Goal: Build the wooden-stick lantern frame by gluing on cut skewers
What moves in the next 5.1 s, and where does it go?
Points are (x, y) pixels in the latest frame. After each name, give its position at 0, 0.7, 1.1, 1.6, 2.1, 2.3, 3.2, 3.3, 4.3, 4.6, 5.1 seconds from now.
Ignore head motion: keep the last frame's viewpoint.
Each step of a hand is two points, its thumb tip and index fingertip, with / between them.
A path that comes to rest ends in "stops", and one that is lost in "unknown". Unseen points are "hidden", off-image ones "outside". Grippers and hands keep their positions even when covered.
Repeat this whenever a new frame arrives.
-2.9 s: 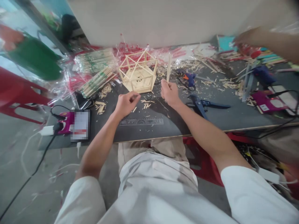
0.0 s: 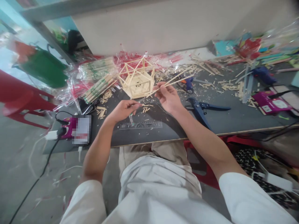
bamboo chopstick: (171, 83) (175, 81) (174, 81) (172, 83) (170, 83) (169, 84) (166, 84) (167, 85) (166, 95) (161, 92) (166, 86)
bamboo chopstick: (170, 81) (174, 78) (173, 79) (170, 80) (168, 81) (167, 82) (164, 82) (165, 83) (164, 93) (157, 93) (118, 93)
clear and green chopstick wrapper: (131, 118) hidden hidden (115, 93) (118, 92) (117, 94) (117, 89) (118, 89) (114, 96) stops
left hand: (140, 105)/(141, 108) (107, 97)/(104, 93) (111, 98)/(107, 98) (111, 97)/(108, 101) (121, 96)/(115, 91) (119, 97)/(113, 91) (118, 95)/(118, 95) (121, 96)/(120, 94) (146, 107)/(144, 107) (138, 102)/(141, 100) (127, 99)/(129, 101)
right hand: (161, 86)/(158, 86) (167, 81)/(164, 82) (165, 83)/(163, 84) (163, 84)/(161, 86) (162, 85)/(159, 86) (161, 86)/(159, 87) (158, 87)/(156, 90) (158, 88)/(155, 90) (146, 104)/(146, 103) (150, 96)/(151, 99) (165, 85)/(160, 95)

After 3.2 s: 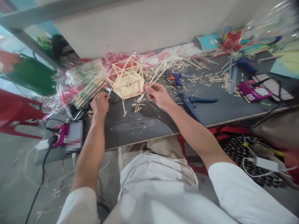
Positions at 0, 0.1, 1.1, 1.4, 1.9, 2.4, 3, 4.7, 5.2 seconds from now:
bamboo chopstick: (153, 83) (154, 84) (155, 94) (150, 92) (153, 85) (134, 99) (128, 100) stops
bamboo chopstick: (151, 82) (152, 82) (153, 92) (146, 92) (108, 96) hidden hidden (91, 29) (100, 55)
clear and green chopstick wrapper: (108, 91) (109, 91) (105, 99) stops
blue hot glue gun: (177, 79) (177, 79) (177, 79) (177, 79) (177, 79) (177, 79) (177, 79) (184, 21) (131, 62)
left hand: (109, 98)/(110, 98) (112, 98)/(112, 97) (137, 107)/(136, 107) (129, 103)/(133, 101) (117, 101)/(121, 103) (122, 104)/(124, 103) (132, 106)/(135, 104) (102, 59)/(97, 65) (102, 71)/(99, 72)
right hand: (145, 87)/(145, 90) (145, 87)/(144, 90) (136, 105)/(137, 103) (139, 96)/(141, 99) (151, 84)/(150, 94) (145, 90)/(144, 96) (135, 107)/(139, 109) (175, 37)/(181, 34) (138, 73)/(139, 68)

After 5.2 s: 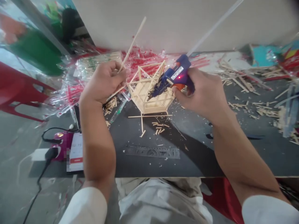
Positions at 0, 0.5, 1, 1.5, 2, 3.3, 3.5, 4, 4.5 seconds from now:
bamboo chopstick: (128, 53) (135, 58) (133, 59) (134, 62) (134, 61) (144, 60) (144, 62) (140, 59) (137, 59)
blue hot glue gun: (175, 75) (171, 79) (173, 78) (174, 77) (176, 77) (210, 103) stops
short cut skewer piece: hidden hidden hidden hidden hidden hidden hidden (161, 119) (148, 102)
left hand: (125, 75)/(123, 77) (133, 74)/(129, 80) (134, 71)/(129, 80) (137, 73)/(129, 80) (139, 73)/(128, 81) (138, 75)/(136, 81) (142, 75)/(137, 83) (141, 70)/(134, 82) (135, 68)/(134, 79)
right hand: (176, 90)/(179, 82) (173, 91)/(176, 83) (176, 91)/(177, 82) (177, 90)/(179, 80) (177, 90)/(180, 80) (182, 120)/(181, 120) (171, 126)/(171, 127) (165, 118)/(164, 121) (151, 100)/(148, 104)

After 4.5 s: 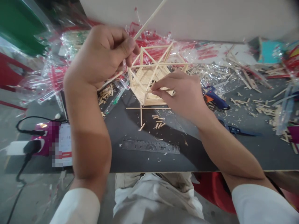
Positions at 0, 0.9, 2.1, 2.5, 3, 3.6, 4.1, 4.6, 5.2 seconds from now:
bamboo chopstick: (143, 28) (141, 37) (151, 38) (164, 44) (171, 47) (169, 50) stops
left hand: (139, 42)/(137, 59) (140, 41)/(140, 60) (144, 47)/(144, 62) (151, 56)/(150, 70) (156, 60)/(155, 67) (158, 58)/(155, 66) (159, 57)/(157, 66) (159, 58)/(157, 66) (156, 59)/(156, 67)
right hand: (155, 89)/(150, 93) (153, 90)/(149, 95) (153, 92)/(149, 93) (152, 91)/(147, 93) (150, 93)/(144, 91) (153, 92)/(146, 89) stops

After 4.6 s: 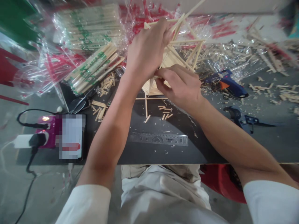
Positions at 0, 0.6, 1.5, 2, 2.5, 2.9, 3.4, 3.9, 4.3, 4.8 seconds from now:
bamboo chopstick: (180, 22) (179, 21) (179, 21) outside (198, 9) outside (182, 102) (179, 98) (198, 106) (193, 105)
blue hot glue gun: (228, 83) (228, 83) (228, 83) (228, 83) (228, 83) (228, 83) (231, 76) (232, 77) (279, 51) hidden
left hand: (167, 35)/(164, 46) (164, 37)/(163, 47) (165, 34)/(164, 47) (166, 12)/(164, 35) (165, 40)/(155, 57) (163, 26)/(156, 50) (175, 101)/(162, 109) (166, 97)/(165, 104) (184, 103)/(186, 106) (166, 104)/(166, 107)
right hand: (158, 77)/(151, 76) (161, 75)/(156, 80) (159, 76)/(156, 83) (218, 42)/(207, 66) (239, 63)/(217, 73) (228, 70)/(223, 68) (207, 79)/(225, 74) (214, 87)/(227, 80) (237, 71)/(255, 63) (293, 2)/outside

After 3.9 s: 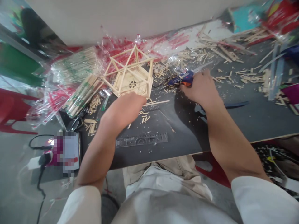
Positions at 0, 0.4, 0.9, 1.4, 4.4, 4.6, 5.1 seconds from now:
bamboo chopstick: (147, 105) (168, 106) (164, 107) stops
blue hot glue gun: (185, 80) (198, 59) (171, 17) (157, 38) (171, 73) (168, 76) (160, 87)
left hand: (136, 106)/(138, 111) (155, 106)/(160, 108) (140, 111)/(143, 113) (141, 111)/(143, 117) (145, 86)/(143, 89) (144, 86)/(142, 87) (142, 87)/(142, 90)
right hand: (182, 88)/(191, 80) (190, 73)/(201, 65) (180, 37)/(174, 20) (167, 48)/(158, 38) (172, 82)/(181, 78) unknown

